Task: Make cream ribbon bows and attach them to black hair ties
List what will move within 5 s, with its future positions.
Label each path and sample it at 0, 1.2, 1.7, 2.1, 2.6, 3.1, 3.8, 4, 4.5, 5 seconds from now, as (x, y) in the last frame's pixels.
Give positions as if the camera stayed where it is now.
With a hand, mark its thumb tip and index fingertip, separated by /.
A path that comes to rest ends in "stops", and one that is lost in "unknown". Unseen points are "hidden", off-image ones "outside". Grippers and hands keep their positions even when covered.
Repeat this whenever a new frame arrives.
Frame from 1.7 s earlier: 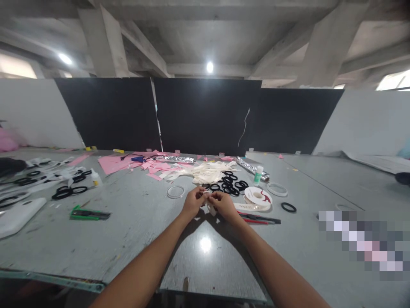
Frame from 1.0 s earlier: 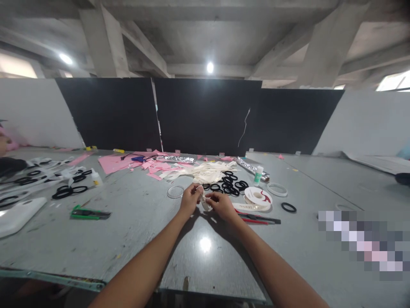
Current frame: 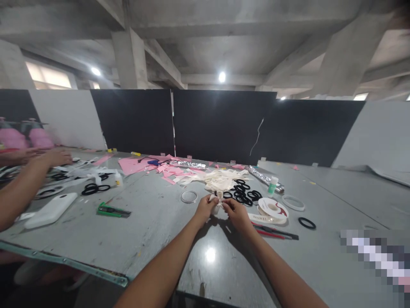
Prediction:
cream ribbon bow: (219, 204) (223, 206) (222, 205) (222, 210) (221, 213) (220, 210) (220, 205) (227, 221) stops
green and white glue stick: (273, 186) (273, 186) (273, 186) (273, 186) (273, 186) (273, 186) (273, 186) (273, 186) (270, 180) (221, 199)
left hand: (221, 199)/(218, 203) (223, 200)/(222, 201) (224, 200)/(223, 201) (228, 210)/(227, 210) (225, 202)/(224, 208) (223, 200)/(222, 206) (218, 194)/(215, 193) (222, 208)/(223, 206) (225, 209)/(229, 206) (221, 194)/(221, 192)
right hand: (223, 204)/(222, 205) (226, 203)/(227, 209) (226, 202)/(228, 209) (227, 202)/(226, 206) (223, 202)/(223, 201) (223, 204)/(225, 209) (225, 202)/(226, 207) (250, 187)/(255, 181) (267, 181)/(274, 179) (220, 204)/(218, 197)

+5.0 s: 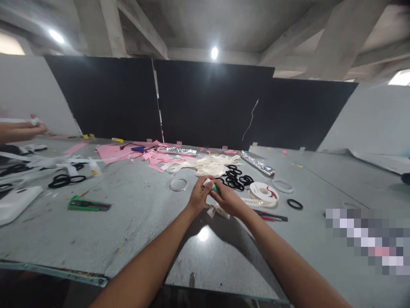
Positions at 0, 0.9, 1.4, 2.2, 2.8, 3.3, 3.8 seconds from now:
cream ribbon bow: (217, 210) (213, 208) (214, 210) (205, 190) (208, 187) (210, 204) (210, 204)
green and white glue stick: (212, 186) (230, 184) (230, 185) (232, 187) (229, 188) (227, 182) (209, 192)
left hand: (212, 181)/(212, 178) (210, 197)/(209, 196) (208, 207)/(209, 207) (211, 194)/(209, 190) (199, 182)/(201, 185) (199, 189)/(194, 182) (188, 175)/(193, 173)
right hand: (211, 191)/(209, 184) (232, 180)/(228, 170) (220, 185)/(221, 178) (217, 188)/(222, 177) (215, 188)/(221, 176) (225, 187)/(227, 170) (208, 199)/(211, 189)

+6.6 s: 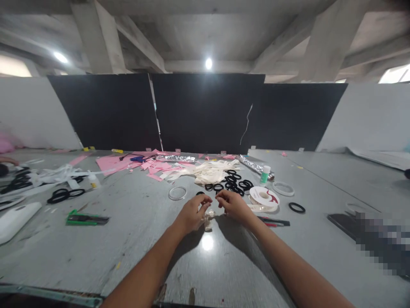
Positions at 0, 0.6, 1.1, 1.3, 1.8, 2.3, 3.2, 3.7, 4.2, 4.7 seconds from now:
cream ribbon bow: (209, 218) (209, 218) (209, 218) (209, 218) (209, 218) (209, 218) (209, 218) (209, 218) (209, 218) (195, 210)
thin white tape roll: (177, 193) (181, 190) (184, 186) (193, 191) (202, 197) (205, 196) (192, 194) (195, 192) (174, 192) (176, 204)
left hand: (208, 204)/(212, 203) (189, 196)/(190, 188) (186, 192)/(187, 193) (194, 190)/(196, 193) (207, 205)/(209, 192) (206, 206)/(210, 191) (206, 197)/(207, 197) (209, 197)/(208, 201) (181, 194)/(178, 181) (196, 208)/(195, 208)
right hand: (219, 198)/(216, 200) (211, 208)/(209, 205) (212, 205)/(207, 201) (210, 202)/(207, 192) (209, 199)/(207, 190) (211, 198)/(211, 190) (210, 200)/(206, 194) (208, 193)/(207, 197) (218, 192)/(215, 191) (211, 201)/(209, 192)

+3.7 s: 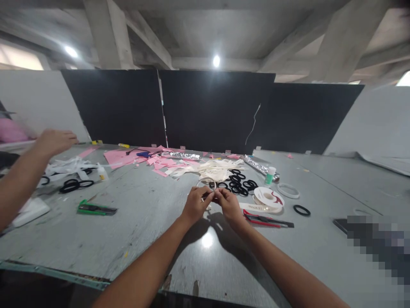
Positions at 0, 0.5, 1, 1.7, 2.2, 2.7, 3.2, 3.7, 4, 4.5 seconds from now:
cream ribbon bow: (208, 210) (208, 210) (201, 206) (213, 191) (214, 195) (215, 196) (213, 191) (214, 191) (215, 193) (218, 194)
thin white tape roll: (205, 187) (182, 187) (186, 198) stops
left hand: (214, 194)/(213, 198) (186, 190)/(183, 178) (201, 205)/(199, 205) (205, 188)/(205, 185) (208, 189)/(205, 192) (212, 193)/(211, 191) (206, 189)/(206, 186) (211, 190)/(210, 193) (212, 191)/(213, 195) (217, 199)/(215, 199)
right hand: (214, 191)/(213, 194) (223, 190)/(221, 189) (215, 199)/(214, 190) (219, 194)/(224, 180) (218, 193)/(224, 182) (218, 193)/(222, 180) (217, 194)/(214, 195) (215, 195)/(219, 194) (216, 195)/(223, 194) (217, 195)/(223, 194)

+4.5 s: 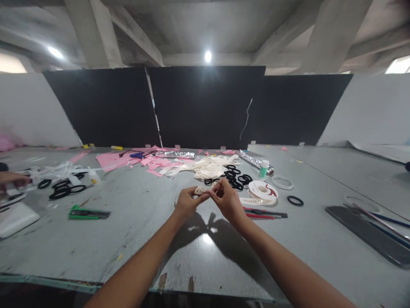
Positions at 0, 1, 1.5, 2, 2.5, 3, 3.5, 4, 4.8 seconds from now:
cream ribbon bow: (206, 190) (208, 185) (224, 182) (234, 178) (205, 191) (205, 192) (204, 188) (204, 193) (206, 194)
thin white tape roll: (177, 201) hidden hidden (176, 191) (168, 199) stops
left hand: (210, 195)/(209, 195) (205, 189)/(206, 190) (205, 207)/(201, 207) (181, 194)/(178, 193) (206, 192)/(203, 199) (206, 194)/(205, 199) (204, 191)/(203, 196) (205, 194)/(205, 197) (208, 195)/(207, 197)
right hand: (209, 191)/(216, 190) (211, 189)/(211, 193) (221, 181)/(220, 186) (237, 174)/(238, 180) (208, 192)/(210, 198) (209, 191)/(211, 197) (215, 190)/(215, 184) (209, 195)/(208, 194) (209, 197)/(207, 197)

